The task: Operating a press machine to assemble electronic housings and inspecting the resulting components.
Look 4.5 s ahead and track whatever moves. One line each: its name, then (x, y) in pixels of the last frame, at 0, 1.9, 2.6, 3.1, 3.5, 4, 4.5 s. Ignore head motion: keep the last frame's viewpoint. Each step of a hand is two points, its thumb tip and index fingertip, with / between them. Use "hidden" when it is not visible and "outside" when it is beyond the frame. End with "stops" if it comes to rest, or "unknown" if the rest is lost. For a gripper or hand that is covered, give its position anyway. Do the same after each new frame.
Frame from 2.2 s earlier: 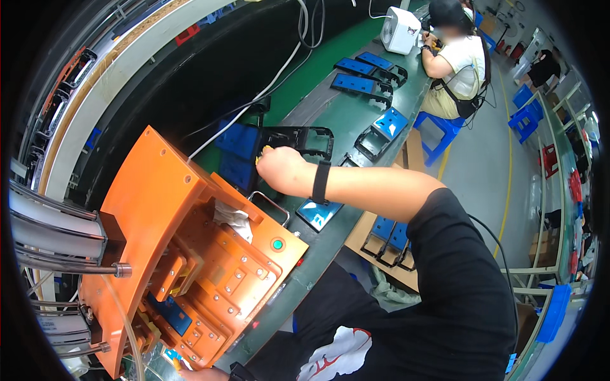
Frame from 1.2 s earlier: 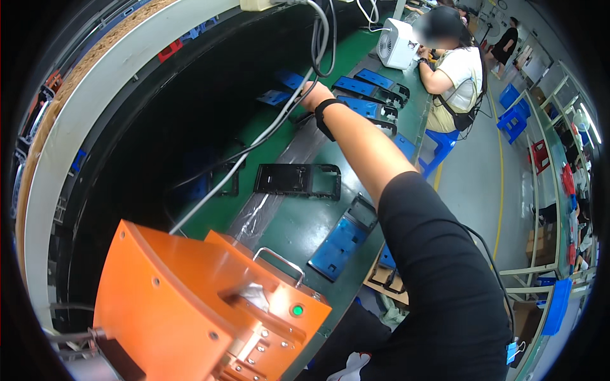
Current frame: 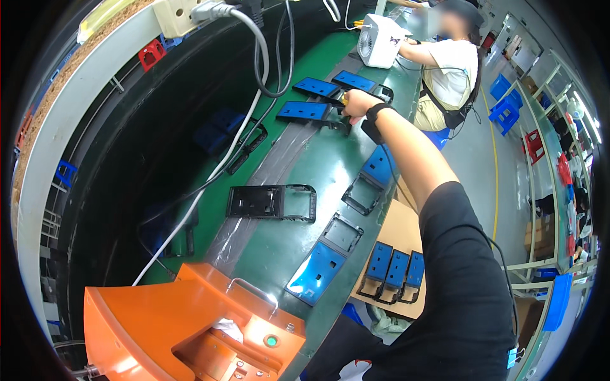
pair of blue-faced housings: (316, 102) (209, 168) stops
blue-faced black housing: (373, 176) (373, 176) (373, 170) (341, 115) (315, 83) (285, 94) (285, 94)
blue-faced black housing: (324, 261) (324, 261) (324, 261) (324, 261) (324, 261) (324, 261) (339, 244)
right hand: (345, 115)/(348, 112) (317, 92)/(327, 87) (368, 179)/(377, 151) (347, 143)/(370, 119) (323, 98)/(342, 77) (357, 205)/(328, 168) (383, 235)/(361, 204)

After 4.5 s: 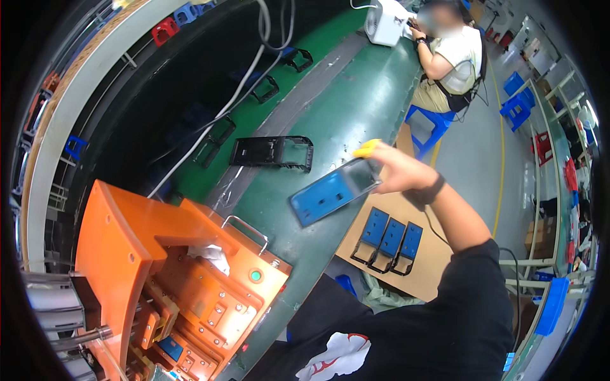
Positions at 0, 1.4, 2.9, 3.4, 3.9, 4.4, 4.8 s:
blue-faced black housing: (334, 191) (284, 67) (284, 67) (284, 67) (284, 67) (284, 67) hidden
three blue-faced housings: (389, 241) (389, 241) (390, 240) (393, 237) (391, 234) (408, 243) (420, 170)
left hand: outside/(174, 378) outside/(183, 377) (178, 373)/(171, 365) (177, 372)/(171, 364) (185, 380)/(181, 373) (185, 380)/(180, 374) outside/(182, 380)
right hand: (376, 190)/(357, 157) (384, 117)/(388, 108) (370, 265)/(381, 256) (370, 252)/(389, 248) (371, 249)/(380, 249) (399, 272)/(404, 273) (428, 214)/(439, 215)

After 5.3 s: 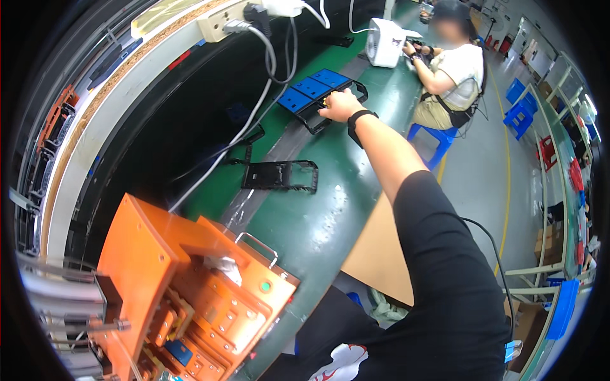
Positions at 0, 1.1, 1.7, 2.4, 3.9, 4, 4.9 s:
three blue-faced housings: (318, 95) (270, 88) (283, 79) (268, 88) (230, 169) stops
black plastic housing: (279, 176) (279, 176) (279, 176) (279, 176) (291, 204) (291, 210) (297, 233)
left hand: outside outside outside outside outside/(189, 379) outside/(189, 378) outside/(184, 380)
right hand: (324, 115)/(330, 109) (293, 105)/(296, 95) (297, 92)/(300, 87) (288, 105)/(286, 94) (313, 230)/(320, 199) (314, 235)/(321, 204) (355, 203)/(354, 197)

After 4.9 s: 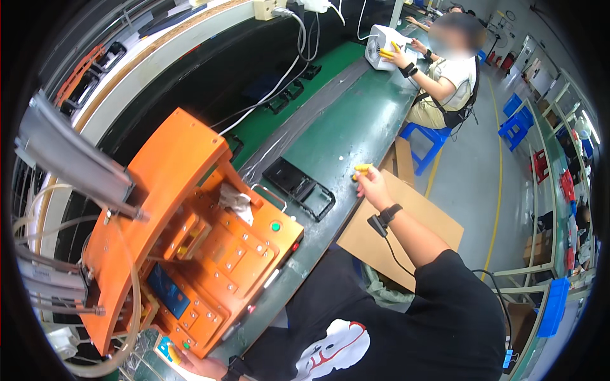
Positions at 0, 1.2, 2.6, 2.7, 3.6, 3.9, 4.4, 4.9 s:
black plastic housing: hidden (302, 85) (178, 323) (177, 319) (182, 318) stops
yellow backing sheet: (173, 360) hidden (182, 364) (180, 364) outside outside (253, 363) (380, 286)
blue adhesive film: (167, 349) hidden (168, 347) (167, 348) (194, 373) (218, 380) (234, 376) (270, 364)
left hand: (179, 355)/(171, 349) (186, 364)/(178, 358) (206, 372)/(205, 370) (200, 373)/(200, 370) outside outside outside outside
right hand: (352, 174)/(351, 170) (314, 89)/(314, 85) (205, 340)/(182, 323) (211, 339)/(185, 319) (224, 378)/(216, 366) (238, 371)/(237, 369) (270, 346)/(270, 343) (384, 294)/(384, 296)

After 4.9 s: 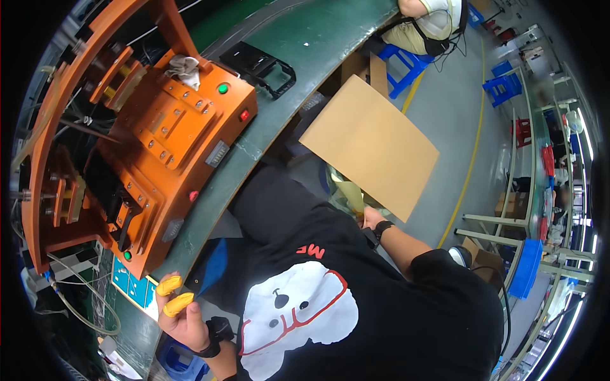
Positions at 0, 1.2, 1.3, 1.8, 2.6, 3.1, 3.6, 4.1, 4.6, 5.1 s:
black plastic housing: (111, 195) (106, 205) (167, 164) (294, 15) hidden hidden hidden hidden hidden hidden
blue adhesive film: (213, 266) (141, 256) (124, 228) (118, 211) (112, 190) stops
black plastic housing: hidden hidden hidden hidden hidden hidden hidden (250, 5) (276, 1) (192, 197)
left hand: (197, 305)/(189, 297) (121, 251)/(112, 236) (109, 223)/(102, 208) unknown
right hand: (355, 207)/(355, 209) (143, 185)/(134, 170) (239, 102)/(227, 91) (334, 26)/(324, 28) (296, 32)/(295, 34) (306, 36)/(304, 36) (299, 37)/(297, 38) (260, 4)/(256, 2) outside (278, 247)/(258, 215)

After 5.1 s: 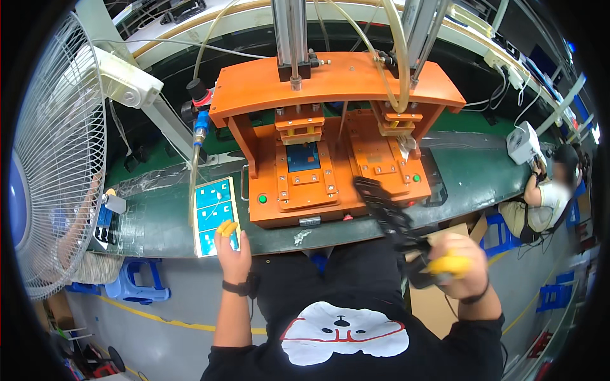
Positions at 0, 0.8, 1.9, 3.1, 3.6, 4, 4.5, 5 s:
black plastic housing: (396, 227) (299, 167) (306, 173) stops
blue adhesive film: (213, 241) (213, 241) (213, 241) (213, 241) (213, 241) (222, 243) (223, 243) (173, 238)
left hand: (242, 236)/(235, 226) (235, 247)/(230, 241) (235, 143)/(230, 141) (271, 231)/(268, 208) (248, 236)/(238, 222) (245, 253)/(231, 243) (243, 251)/(231, 243) (153, 239)/(153, 239)
right hand: (429, 282)/(434, 262) (303, 201)/(304, 189) (317, 217)/(312, 186) (342, 248)/(342, 234) (310, 268)/(306, 257) (252, 256)/(247, 239) (252, 249)/(250, 236) (248, 259)/(247, 243)

